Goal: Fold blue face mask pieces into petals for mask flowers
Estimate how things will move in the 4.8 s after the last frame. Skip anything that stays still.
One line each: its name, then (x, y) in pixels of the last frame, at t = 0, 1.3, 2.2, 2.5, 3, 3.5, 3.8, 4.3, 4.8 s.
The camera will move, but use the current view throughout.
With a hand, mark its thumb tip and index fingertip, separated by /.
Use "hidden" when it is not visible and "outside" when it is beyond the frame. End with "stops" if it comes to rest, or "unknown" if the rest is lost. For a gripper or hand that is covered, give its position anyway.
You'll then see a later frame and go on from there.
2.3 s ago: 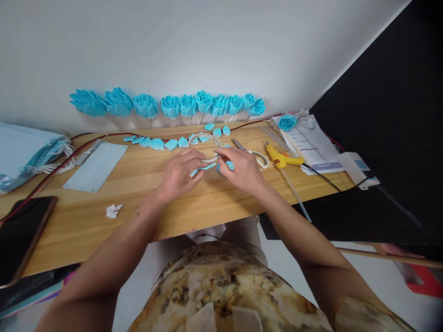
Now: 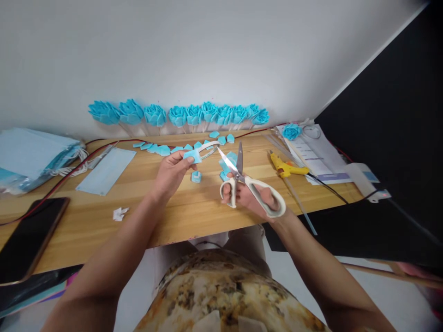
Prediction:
white-handled scissors: (245, 184) (230, 184) (234, 181) (234, 182) (249, 156) (236, 160) (244, 157) (255, 158) (240, 186)
thin white tape roll: (208, 150) (211, 157) (217, 157) (215, 158) (212, 157) (213, 160) (212, 159) (211, 158) (210, 149)
blue mask piece (petal): (193, 156) (200, 165) (202, 167) (202, 166) (206, 168) (209, 173) (208, 171) (202, 165) (194, 158)
left hand: (194, 158)/(192, 160) (201, 167)/(199, 169) (203, 169)/(199, 169) (203, 169)/(198, 170) (208, 171)/(206, 172) (211, 175)/(213, 177) (209, 173)/(209, 175) (205, 168)/(201, 171) (197, 162)/(191, 167)
right hand: (268, 187)/(230, 177) (246, 163)/(217, 179) (238, 163)/(220, 176) (239, 172)/(219, 178) (226, 168)/(239, 150) (226, 166)/(231, 152) (229, 164)/(237, 150) (244, 159)/(245, 151) (256, 179)/(223, 191)

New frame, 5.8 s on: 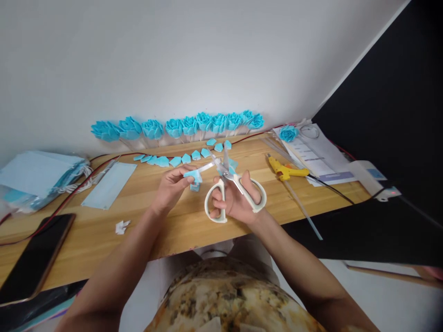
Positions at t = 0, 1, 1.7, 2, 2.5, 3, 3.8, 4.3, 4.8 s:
white-handled scissors: (230, 185) (224, 195) (231, 207) (227, 206) (219, 207) stops
thin white tape roll: (207, 167) (211, 171) (201, 161) (208, 169) (218, 174) (245, 155) (242, 158) stops
blue mask piece (petal): (193, 176) (197, 176) (188, 165) (192, 173) (196, 175) (186, 164) (190, 167) stops
left hand: (195, 178)/(192, 181) (201, 180)/(195, 181) (190, 168)/(187, 172) (193, 174)/(192, 175) (196, 174)/(194, 175) (189, 165)/(185, 170) (192, 167)/(188, 173) stops
right hand: (243, 164)/(216, 182) (226, 191)/(209, 196) (235, 199)/(229, 212) (234, 192)/(242, 204) (227, 175)/(224, 179) (245, 162)/(243, 162) (222, 194)/(219, 197) (213, 193)/(212, 197) (214, 191)/(213, 194)

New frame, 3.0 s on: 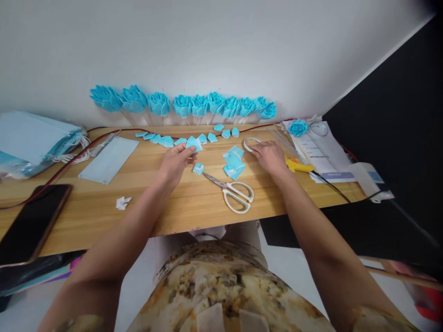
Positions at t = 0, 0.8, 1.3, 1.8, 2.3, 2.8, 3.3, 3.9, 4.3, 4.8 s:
blue mask piece (petal): (195, 145) (198, 148) (200, 149) (200, 150) (208, 156) (210, 164) (210, 164) (209, 164) (209, 162) (210, 160)
left hand: (198, 147)/(193, 152) (201, 149)/(196, 155) (202, 150)/(198, 155) (202, 152)/(198, 157) (209, 158)/(202, 164) (212, 165)/(207, 169) (213, 166)/(208, 169) (213, 165)/(207, 169) (212, 164)/(207, 167) (210, 159)/(206, 165)
right hand: (252, 152)/(249, 152) (227, 181)/(223, 183) (218, 179)/(216, 183) (219, 177)/(218, 180) (226, 160)/(220, 161) (222, 161)/(214, 161) (220, 163)/(212, 163) (219, 164)/(211, 166) (226, 160)/(213, 153) (213, 159)/(207, 147)

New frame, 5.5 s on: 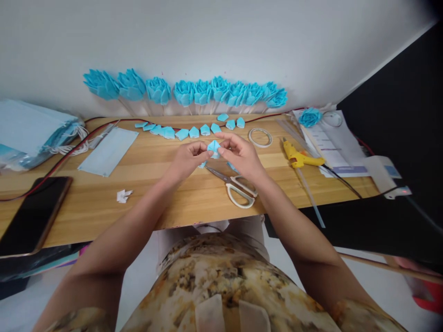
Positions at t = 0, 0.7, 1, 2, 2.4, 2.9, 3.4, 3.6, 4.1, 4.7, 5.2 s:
blue mask piece (petal): (214, 148) (203, 138) (202, 139) (204, 142) (205, 142) (207, 144) (211, 148) (213, 152) (215, 155) (214, 155) (212, 151)
left hand: (215, 154)/(207, 157) (205, 144)/(200, 149) (205, 143)/(199, 149) (207, 145)/(201, 152) (206, 144)/(201, 154) (210, 147)/(204, 157) (213, 150)/(206, 160) (214, 154)/(208, 163) (216, 158)/(209, 166) (216, 157)/(212, 164) (213, 153)/(210, 157)
right hand: (218, 150)/(213, 137) (225, 165)/(219, 163) (216, 169)/(213, 171) (220, 172)/(215, 173) (218, 173)/(216, 177) (222, 170)/(220, 175) (230, 152)/(227, 155) (230, 147)/(226, 151) (225, 151)/(219, 153) (223, 154)/(217, 156) (225, 146)/(215, 141)

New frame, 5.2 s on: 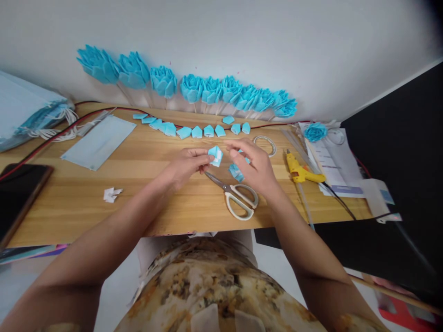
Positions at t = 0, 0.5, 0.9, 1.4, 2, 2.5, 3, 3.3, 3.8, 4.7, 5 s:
right hand: (230, 153)/(220, 146) (218, 154)/(210, 139) (220, 151)/(213, 142) (222, 149)/(219, 141) (222, 147)/(218, 139) (217, 156)/(214, 138) (217, 157)/(212, 140) (218, 153)/(214, 139) (215, 157)/(213, 141) (216, 158)/(212, 140) (213, 163)/(208, 144)

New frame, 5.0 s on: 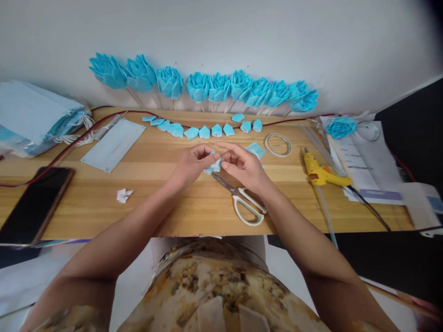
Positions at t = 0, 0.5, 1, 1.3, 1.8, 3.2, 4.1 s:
blue mask piece (petal): (215, 163) (215, 162) (220, 152) (222, 152) (222, 155) (220, 150) (221, 151)
left hand: (222, 156)/(215, 159) (220, 147)/(215, 156) (222, 157)/(211, 164) (222, 155)/(213, 163) (223, 154)/(212, 163) (215, 147)/(209, 150) (220, 158)/(218, 161)
right hand: (219, 166)/(214, 145) (220, 164)/(214, 145) (224, 154)/(219, 142) (223, 159)/(219, 142) (226, 155)/(221, 142) (226, 153)/(224, 141) (225, 158)/(219, 145)

